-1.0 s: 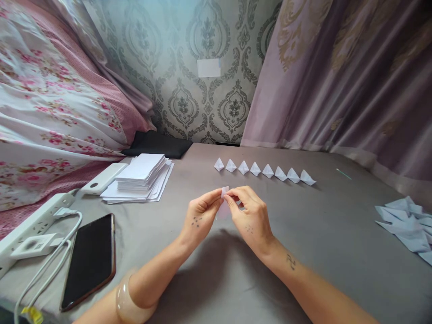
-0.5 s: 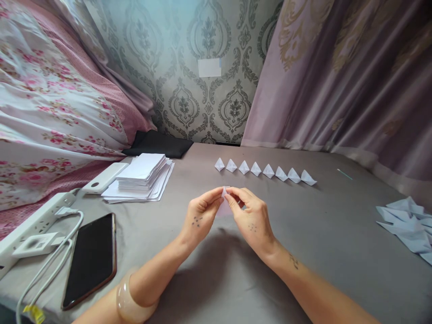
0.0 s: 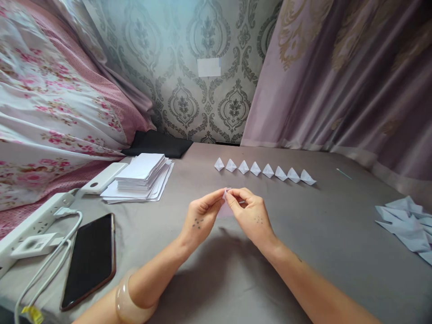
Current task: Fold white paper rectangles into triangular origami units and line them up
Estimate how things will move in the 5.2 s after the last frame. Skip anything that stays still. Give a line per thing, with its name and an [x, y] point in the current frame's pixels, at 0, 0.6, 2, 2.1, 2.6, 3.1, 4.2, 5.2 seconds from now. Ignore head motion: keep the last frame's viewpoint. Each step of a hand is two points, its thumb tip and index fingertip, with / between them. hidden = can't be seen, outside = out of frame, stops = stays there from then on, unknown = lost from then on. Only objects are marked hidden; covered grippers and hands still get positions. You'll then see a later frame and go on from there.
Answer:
folded white origami paper: [225, 205] [221, 207] [218, 214] [217, 215] [221, 213] [220, 216] [230, 213] [220, 198]
left hand: [227, 201]/[230, 191] [221, 194]/[225, 193] [218, 193]/[219, 195] [217, 194]/[218, 195] [219, 191]/[222, 193] [220, 197]/[220, 200] [225, 200]/[229, 204] [228, 206]/[231, 206]
right hand: [227, 195]/[223, 196] [224, 199]/[220, 205] [224, 202]/[214, 191] [225, 203]/[212, 190] [229, 200]/[215, 192] [219, 199]/[219, 204] [231, 198]/[229, 200] [223, 201]/[222, 188]

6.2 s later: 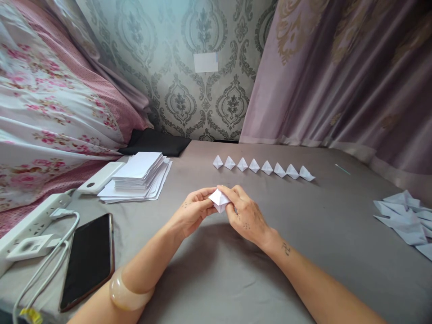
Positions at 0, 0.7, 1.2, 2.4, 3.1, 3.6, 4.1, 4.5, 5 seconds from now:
folded white origami paper: [219, 200] [224, 206] [226, 206] [231, 206] stops
left hand: [221, 199]/[225, 191] [228, 199]/[225, 188] [224, 197]/[226, 200] [224, 202]/[223, 201] [215, 211]/[230, 212] [208, 210]/[228, 210] [221, 210]/[227, 210] [227, 209]/[227, 209] [223, 203]/[224, 207]
right hand: [232, 204]/[218, 187] [227, 191]/[222, 193] [228, 191]/[224, 196] [237, 203]/[235, 199] [243, 209]/[226, 202] [241, 214]/[225, 210] [244, 214]/[227, 212] [238, 215]/[231, 208] [239, 208]/[235, 211]

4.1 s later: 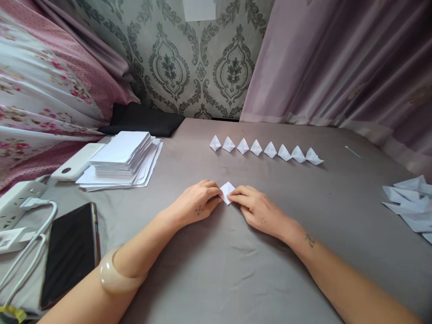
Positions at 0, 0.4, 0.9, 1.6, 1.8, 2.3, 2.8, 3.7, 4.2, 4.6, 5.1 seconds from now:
left hand: [218, 199]/[225, 198] [225, 197]/[225, 197] [220, 191]/[221, 195] [219, 187]/[218, 192] [220, 187]/[218, 192] [221, 185]/[215, 192] [219, 186]/[216, 192] [219, 205]/[229, 204] [214, 203]/[222, 203] [220, 190]/[220, 192] [229, 188]/[227, 191]
right hand: [243, 203]/[225, 200] [237, 204]/[230, 196] [238, 196]/[234, 198] [238, 189]/[238, 194] [238, 189]/[238, 194] [238, 189]/[238, 195] [238, 189]/[238, 194] [238, 197]/[223, 189] [229, 195]/[224, 189] [226, 185]/[221, 183] [232, 191]/[234, 193]

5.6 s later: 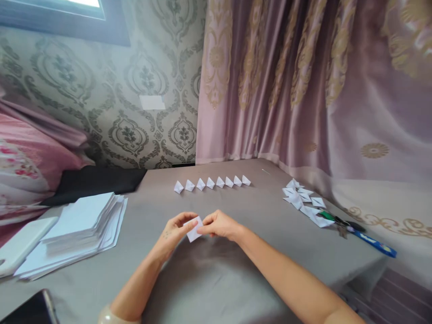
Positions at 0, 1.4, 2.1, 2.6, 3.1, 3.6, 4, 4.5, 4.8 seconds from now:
folded white origami paper: [194, 229] [194, 220] stops
left hand: [197, 222]/[197, 220] [189, 226]/[191, 228] [187, 223]/[188, 228] [187, 224]/[187, 229] [187, 224]/[189, 219] [187, 225]/[195, 220] [186, 223]/[195, 221] [186, 223]/[195, 220] [183, 228]/[194, 219]
right hand: [198, 234]/[202, 235] [201, 221]/[199, 222] [198, 216]/[201, 221] [198, 217]/[202, 221] [197, 216]/[201, 220] [210, 220]/[198, 219] [210, 221]/[199, 219] [205, 228]/[190, 222] [204, 226]/[191, 223]

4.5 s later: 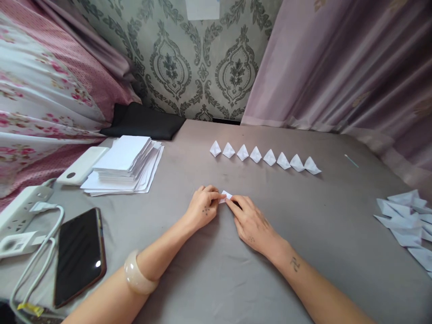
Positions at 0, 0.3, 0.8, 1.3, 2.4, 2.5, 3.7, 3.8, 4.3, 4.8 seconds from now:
folded white origami paper: [225, 196] [224, 198] [226, 197] [225, 197] [229, 213] [228, 209] [222, 201] [225, 202] [230, 214] [234, 232]
left hand: [218, 198]/[228, 197] [213, 203]/[227, 197] [223, 199]/[227, 197] [218, 201]/[223, 190] [226, 209]/[225, 207] [224, 206]/[223, 205] [221, 201]/[222, 197] [224, 203]/[225, 200] [226, 204]/[234, 215] [232, 229]/[228, 234]
right hand: [239, 215]/[223, 201] [238, 213]/[223, 202] [238, 215]/[223, 201] [232, 197]/[229, 192] [227, 209]/[224, 211] [228, 208]/[225, 206] [229, 211]/[223, 202] [230, 207]/[228, 208] [234, 214]/[225, 213] [240, 232]/[235, 236]

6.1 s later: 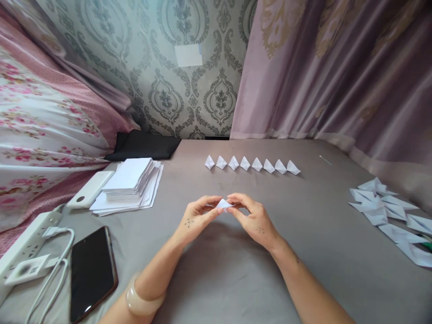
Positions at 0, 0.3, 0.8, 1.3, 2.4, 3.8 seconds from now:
left hand: [223, 210]/[223, 201] [220, 205]/[222, 206] [223, 212]/[225, 206] [219, 203]/[219, 207] [225, 212]/[226, 212] [219, 205]/[220, 210]
right hand: [229, 210]/[228, 200] [228, 208]/[228, 199] [230, 207]/[225, 212] stops

